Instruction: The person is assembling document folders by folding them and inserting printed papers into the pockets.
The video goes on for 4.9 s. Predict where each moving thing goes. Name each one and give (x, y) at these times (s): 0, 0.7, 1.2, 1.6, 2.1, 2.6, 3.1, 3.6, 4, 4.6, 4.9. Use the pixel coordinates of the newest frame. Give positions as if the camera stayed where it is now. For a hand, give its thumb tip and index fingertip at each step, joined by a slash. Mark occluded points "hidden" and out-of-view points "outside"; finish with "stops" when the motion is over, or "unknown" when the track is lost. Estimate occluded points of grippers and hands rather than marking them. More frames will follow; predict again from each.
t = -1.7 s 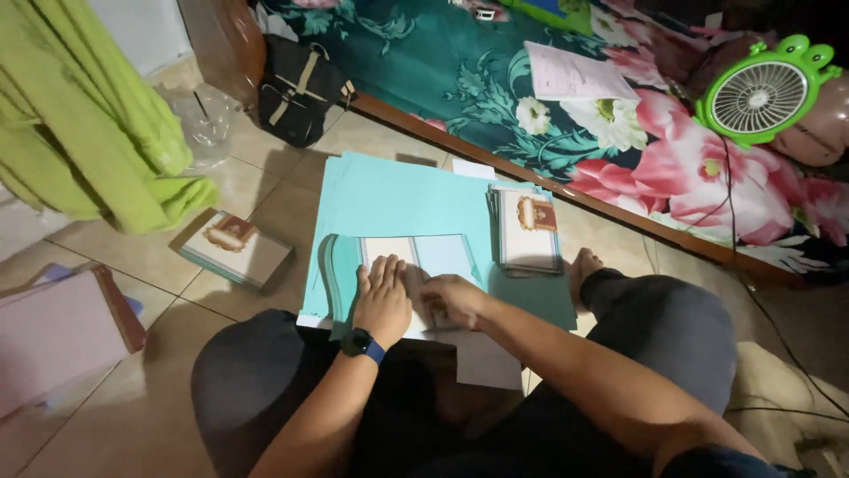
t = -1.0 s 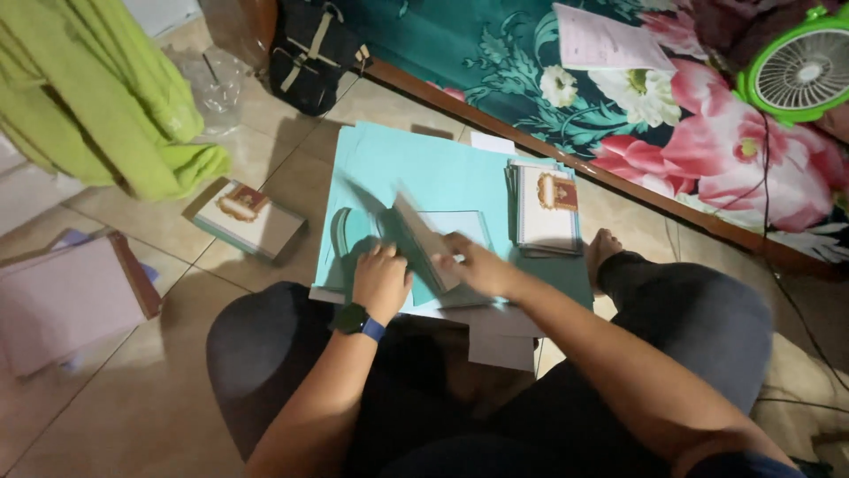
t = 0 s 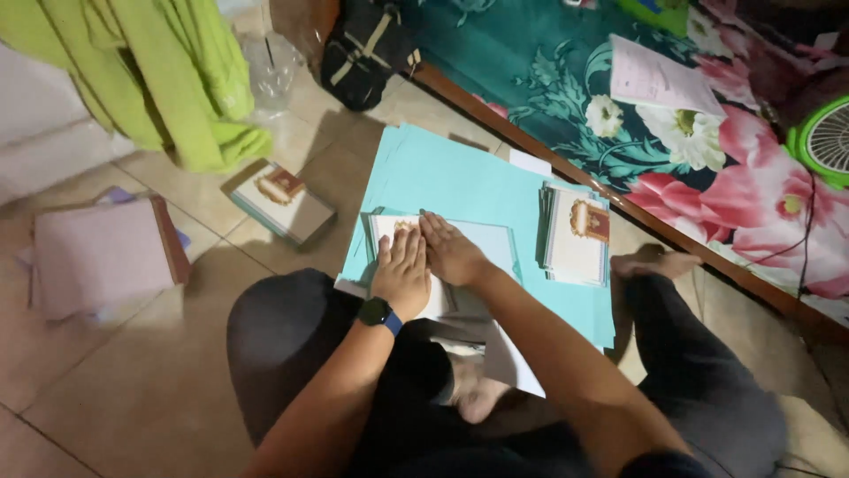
cream card with brown ornament: (409, 263) (419, 268) (415, 272) (414, 278) (411, 282) (412, 282) (410, 281) (412, 281) (412, 280) stops
right hand: (425, 258)/(417, 223) (438, 284)/(437, 250) (441, 290)/(440, 254) (441, 294)/(440, 259) (438, 295)/(438, 259) (438, 294)/(437, 258) (439, 294)/(437, 256) (438, 293)/(438, 257) (438, 292)/(439, 256) (439, 291)/(440, 253) (435, 280)/(433, 252)

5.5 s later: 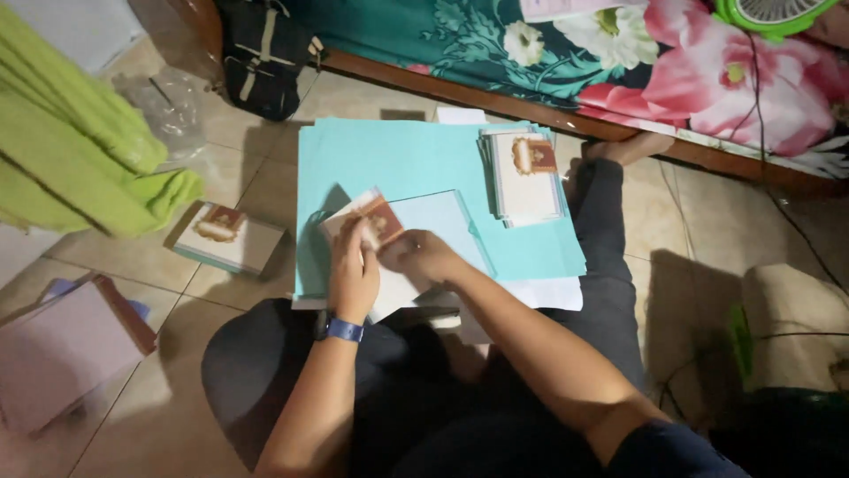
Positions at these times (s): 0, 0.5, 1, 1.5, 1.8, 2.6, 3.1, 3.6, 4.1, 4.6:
cream card with brown ornament: (378, 252) (524, 184) (521, 190) stops
cream card with brown ornament: (431, 226) (431, 226) (407, 253) (355, 269) (364, 266) (370, 265) (398, 235) (353, 264) (367, 261) (379, 253)
left hand: (369, 248)/(368, 221) (421, 259)/(417, 236) (432, 275)/(420, 242) (363, 230)/(358, 211) (402, 258)/(394, 228) (396, 263)/(387, 231) (399, 242)/(404, 234) (389, 248)/(383, 218) (396, 254)/(389, 225) (393, 243)/(376, 209)
right hand: (398, 260)/(397, 245) (537, 199)/(552, 173) (465, 251)/(486, 228) (411, 294)/(409, 269) (411, 258)/(405, 235) (415, 253)/(427, 246) (443, 236)/(444, 220) (395, 298)/(394, 267) (398, 274)/(401, 233) (419, 253)/(422, 251)

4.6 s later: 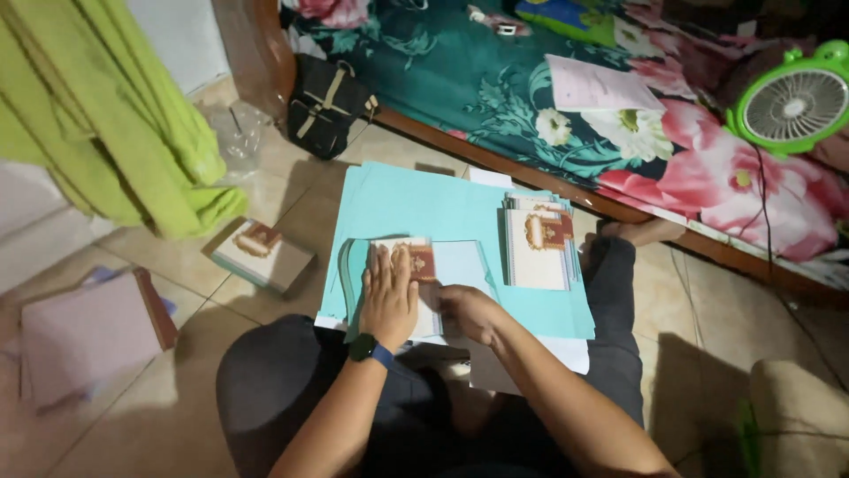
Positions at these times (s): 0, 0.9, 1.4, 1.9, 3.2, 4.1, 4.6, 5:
cream card with brown ornament: (405, 285) (548, 244) (539, 244) stops
cream card with brown ornament: (456, 266) (456, 266) (424, 284) (428, 284) (397, 283) (391, 292) (400, 287) (401, 280)
left hand: (415, 281)/(404, 248) (437, 301)/(431, 274) (443, 305)/(436, 274) (442, 313)/(435, 285) (391, 253)/(389, 249) (420, 292)/(413, 263) (416, 282)/(409, 251) (410, 265)/(419, 294)
right hand: (436, 294)/(437, 293) (552, 260)/(578, 255) (508, 277)/(514, 269) (496, 288)/(502, 268) (442, 325)/(425, 296) (426, 342)/(429, 304) (436, 299)/(444, 285) (435, 272)/(430, 270)

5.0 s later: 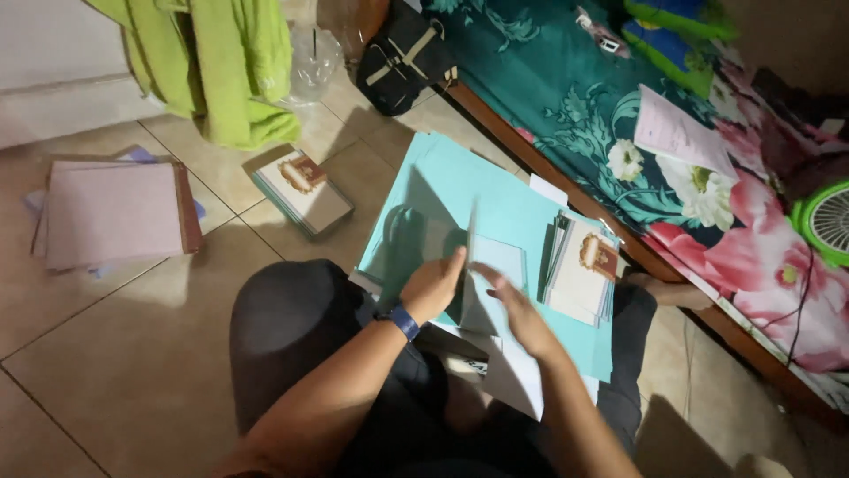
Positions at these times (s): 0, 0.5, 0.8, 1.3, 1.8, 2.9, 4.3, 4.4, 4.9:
cream card with brown ornament: (472, 266) (449, 268) (449, 275) (452, 271) (579, 257) (595, 269) stops
cream card with brown ornament: (501, 266) (501, 266) (501, 266) (501, 266) (501, 266) (498, 269) (462, 270) stops
left hand: (466, 252)/(459, 283) (448, 273)/(453, 248) (449, 276)/(452, 250) (447, 274)/(457, 246) (490, 286)/(492, 253) (481, 305)/(482, 275) (466, 278)/(466, 251) (466, 276)/(466, 249) (464, 273)/(468, 243)
right hand: (497, 268)/(480, 263) (463, 299)/(464, 278) (457, 261)/(468, 234) (471, 300)/(484, 285) (585, 287)/(582, 283) (515, 314)/(541, 287) (469, 258)/(477, 231) (468, 270)/(477, 240) (482, 298)/(489, 291)

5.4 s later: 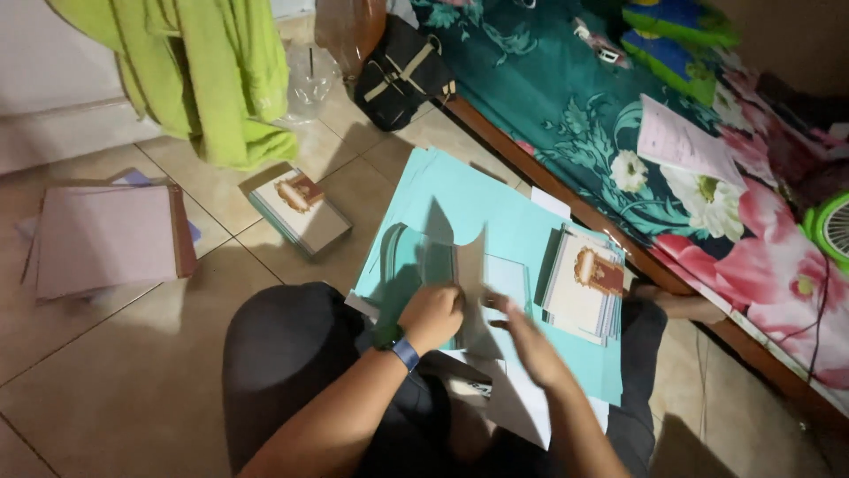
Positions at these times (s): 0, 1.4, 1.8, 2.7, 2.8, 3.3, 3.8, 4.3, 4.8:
cream card with brown ornament: (470, 289) (434, 286) (468, 268) (594, 287) stops
cream card with brown ornament: (505, 281) (505, 281) (505, 281) (478, 296) (482, 296) (490, 293) (455, 292) stops
left hand: (459, 295)/(455, 307) (413, 276)/(393, 254) (438, 271)/(433, 255) (483, 348)/(479, 301) (483, 336)/(479, 302) (476, 332)/(472, 308) (460, 283)/(467, 260) (459, 299)/(460, 273) (452, 299)/(458, 271)
right hand: (498, 294)/(487, 295) (462, 322)/(465, 312) (468, 305)/(474, 294) (517, 320)/(536, 317) (522, 325)/(538, 313) (545, 305)/(523, 304) (455, 347)/(468, 316) (465, 283)/(473, 257) (481, 319)/(491, 301)

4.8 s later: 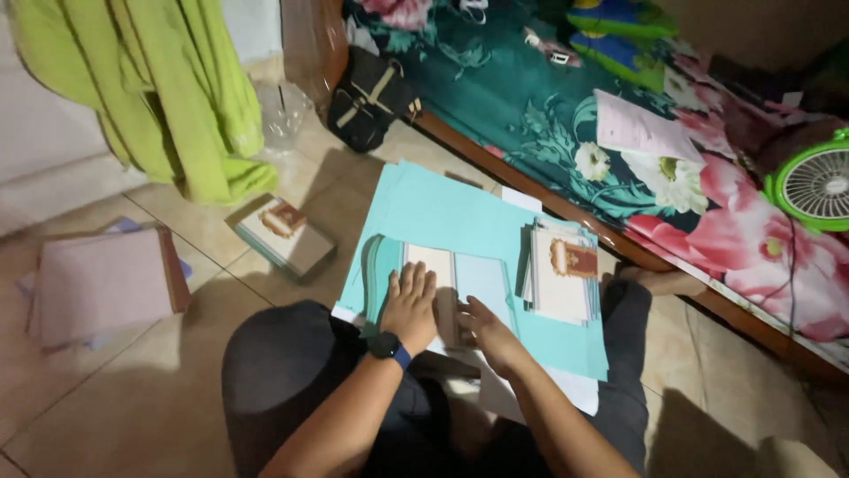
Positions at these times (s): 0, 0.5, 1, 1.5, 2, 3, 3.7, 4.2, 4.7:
cream card with brown ornament: (428, 293) (465, 286) (424, 297) (425, 297) (426, 296) (560, 274) stops
cream card with brown ornament: (482, 284) (482, 284) (482, 284) (482, 284) (482, 284) (482, 284) (438, 277) (417, 291) (411, 289)
left hand: (431, 303)/(434, 276) (438, 279)/(444, 275) (420, 282)/(415, 245) (429, 299)/(433, 273) (432, 296)/(434, 266) (463, 335)/(460, 301) (438, 306)/(440, 298) (441, 303)/(440, 278) (438, 301)/(436, 276)
right hand: (462, 319)/(471, 301) (496, 304)/(495, 286) (440, 352)/(445, 319) (439, 283)/(443, 257) (460, 329)/(471, 310) (565, 291)/(595, 278) (462, 329)/(455, 309) (449, 323)/(449, 300) (440, 342)/(449, 307)

